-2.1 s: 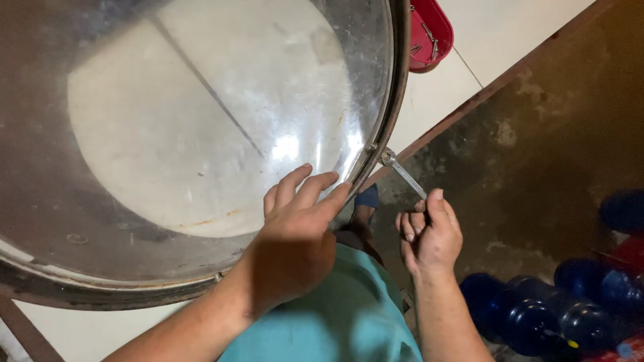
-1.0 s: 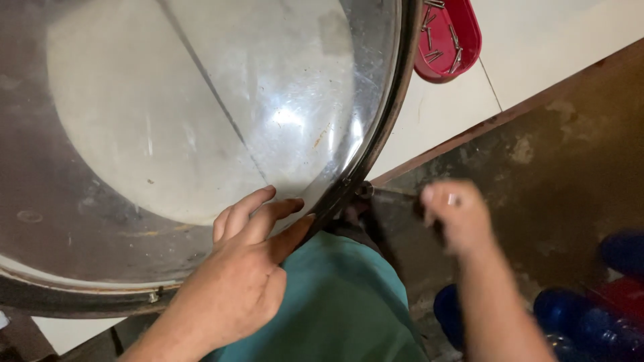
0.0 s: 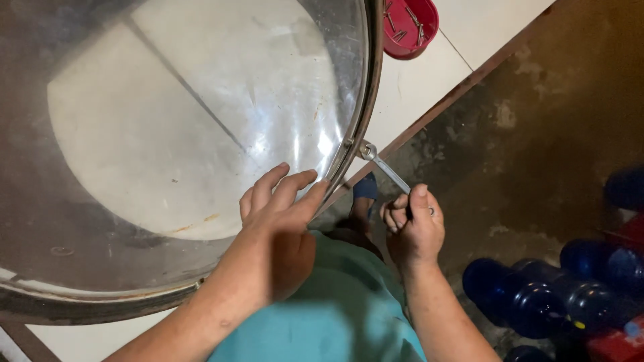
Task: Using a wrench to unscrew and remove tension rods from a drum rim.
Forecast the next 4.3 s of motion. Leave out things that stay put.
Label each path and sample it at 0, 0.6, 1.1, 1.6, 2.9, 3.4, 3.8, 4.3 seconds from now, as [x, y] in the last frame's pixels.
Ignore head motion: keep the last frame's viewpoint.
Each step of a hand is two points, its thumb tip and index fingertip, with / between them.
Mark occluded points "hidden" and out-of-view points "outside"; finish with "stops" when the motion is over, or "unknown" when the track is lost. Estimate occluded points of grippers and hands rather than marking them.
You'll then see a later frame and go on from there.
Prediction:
silver combination wrench: [396, 179] [381, 184] [384, 108] [424, 165] [389, 91] [418, 162] [431, 150] [401, 95]
metal tension rod: [366, 151] [364, 147] [366, 144] [365, 146] [369, 138] [363, 146] stops
left hand: [284, 242]/[324, 188] [286, 236]/[323, 188] [298, 231]/[328, 189] [291, 237]/[331, 188] [297, 236]/[331, 184] [287, 234]/[325, 185] [304, 228]/[320, 185] [328, 210]/[338, 179]
right hand: [422, 186]/[401, 210] [398, 200]/[380, 234] [387, 75]/[396, 88] [457, 159]/[427, 180] [390, 52]/[410, 86] [451, 157]/[428, 184] [464, 149]/[434, 152] [401, 81]/[390, 90]

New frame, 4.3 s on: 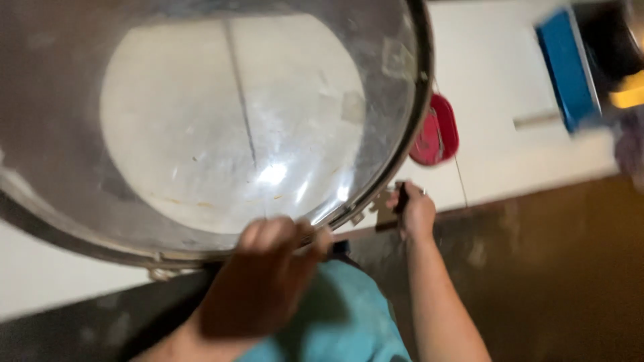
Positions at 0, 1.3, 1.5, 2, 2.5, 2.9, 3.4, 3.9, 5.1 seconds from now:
silver combination wrench: [402, 193] [334, 248] [339, 249] [354, 236] [387, 215] [360, 242] [394, 173] [358, 263] [387, 188]
metal tension rod: [357, 217] [352, 227] [367, 229] [354, 214] [359, 214] [365, 219] [367, 220] [367, 220] [348, 200]
left hand: [308, 254]/[329, 233] [329, 260]/[331, 247] [342, 263]/[346, 245] [369, 252]/[363, 248] [397, 209]/[400, 206] [365, 251]/[372, 244] [395, 167]/[397, 161] [362, 269]/[360, 249] [391, 179]/[392, 165]
right hand: [408, 183]/[397, 185] [420, 128]/[415, 118] [393, 116]/[388, 112] [379, 128]/[371, 124] [377, 132]/[374, 127] [377, 131]/[376, 127] [376, 125]/[377, 123] [377, 131]/[379, 128] [376, 126]/[377, 122]

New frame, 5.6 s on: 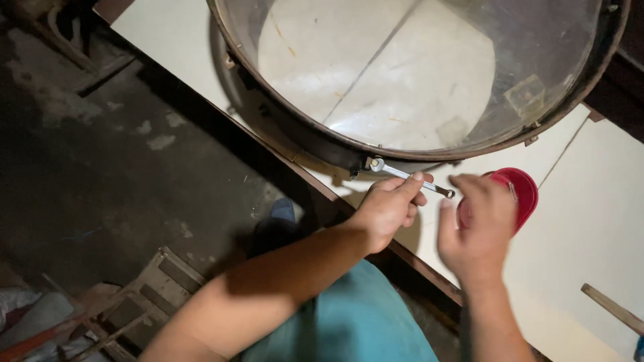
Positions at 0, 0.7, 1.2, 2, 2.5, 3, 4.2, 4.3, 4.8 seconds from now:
silver combination wrench: [412, 179] [390, 212] [343, 200] [398, 186] [354, 213] [334, 194] [412, 228] [409, 219] [404, 194]
metal tension rod: [375, 163] [379, 150] [375, 141] [378, 151] [371, 157] [368, 162] [373, 157] stops
left hand: [420, 175]/[430, 182] [338, 186]/[362, 169] [311, 130]/[359, 137] [316, 133]/[359, 143] [317, 134]/[353, 141] [324, 134]/[351, 142] [321, 140]/[358, 144] stops
right hand: [447, 200]/[453, 179] [402, 236]/[388, 243] [330, 211]/[313, 217] [415, 186]/[412, 198] [353, 234]/[332, 239] [321, 205]/[308, 202] [412, 235]/[401, 236] [403, 224]/[395, 229] [350, 163]/[371, 164]

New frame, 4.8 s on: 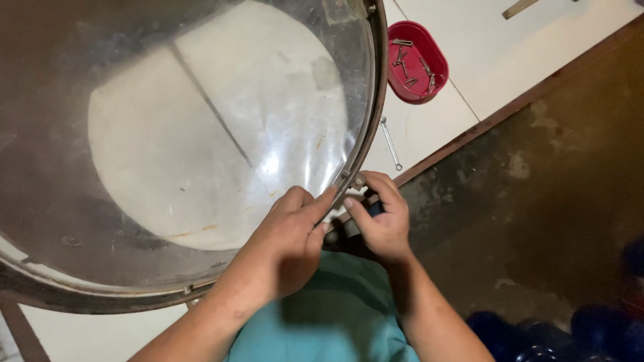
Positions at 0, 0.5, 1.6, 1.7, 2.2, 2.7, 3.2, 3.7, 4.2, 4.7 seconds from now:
silver combination wrench: [390, 144] [390, 144] [390, 144] [390, 144] [391, 145] [391, 146] [392, 147] [414, 186] [377, 213] [354, 213]
metal tension rod: [359, 181] [357, 182] [350, 186] [351, 187] [352, 185] [352, 180] [352, 180] [352, 180] [350, 184] [345, 180]
left hand: [320, 228]/[337, 186] [320, 226]/[329, 196] [320, 223]/[333, 194] [316, 223]/[332, 198] [325, 219]/[333, 208] [326, 225]/[334, 202] [312, 225]/[325, 227] [313, 228]/[324, 220] [308, 227]/[322, 227] [306, 228]/[318, 218]
right hand: [349, 198]/[357, 178] [344, 179]/[355, 177] [357, 179]/[364, 178] [360, 180]/[366, 180] [364, 179]/[374, 174] [408, 149]/[409, 144] [396, 155]/[404, 151] [417, 195]/[417, 210] [379, 231]/[370, 238] [347, 229]/[337, 233]

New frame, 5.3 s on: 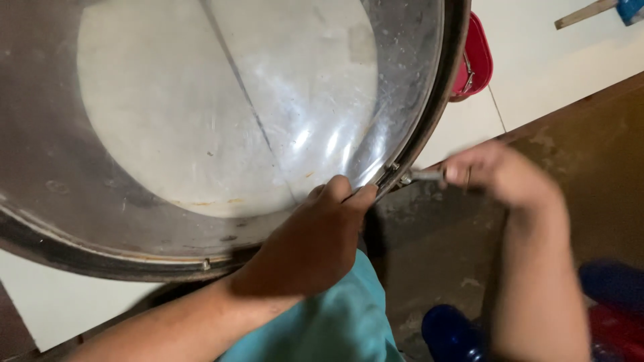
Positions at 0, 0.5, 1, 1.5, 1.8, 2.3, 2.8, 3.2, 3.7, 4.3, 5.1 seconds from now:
silver combination wrench: [433, 175] [452, 188] [405, 218] [399, 210] [436, 185] [464, 169] [415, 205] [406, 208] [430, 182] [441, 194] [409, 206]
left hand: [337, 223]/[365, 220] [349, 221]/[373, 204] [349, 219]/[378, 190] [349, 223]/[377, 188] [333, 226]/[374, 188] [355, 219]/[377, 197] [352, 223]/[374, 199] [354, 223]/[378, 187] [357, 219]/[376, 192] [356, 225]/[376, 201] [354, 225]/[378, 193]
right hand: [447, 174]/[445, 185] [467, 198]/[465, 207] [413, 232]/[399, 243] [399, 226]/[387, 234] [452, 188]/[449, 195] [477, 177]/[479, 180] [424, 216]/[418, 234] [409, 225]/[400, 233] [446, 187]/[441, 192] [453, 203]/[453, 203] [413, 223]/[407, 235]

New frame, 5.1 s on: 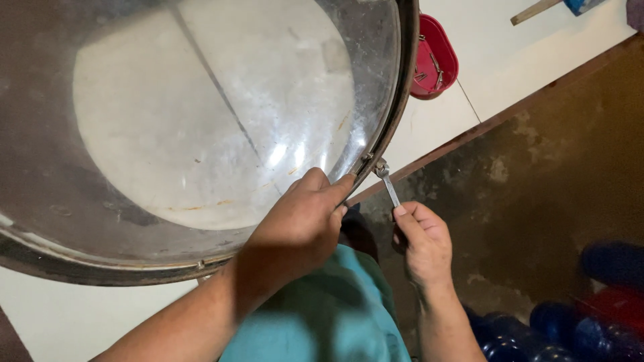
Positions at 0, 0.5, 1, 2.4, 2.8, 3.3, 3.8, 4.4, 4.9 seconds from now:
silver combination wrench: [392, 194] [390, 198] [398, 142] [392, 194] [399, 145] [406, 192] [386, 195] [398, 142] [399, 194]
right hand: [398, 210]/[394, 222] [391, 212]/[386, 217] [411, 131]/[405, 132] [393, 212]/[392, 215] [415, 136]/[410, 138] [414, 207]/[408, 214] [389, 207]/[380, 219] [412, 132]/[407, 132] [408, 208]/[402, 218]

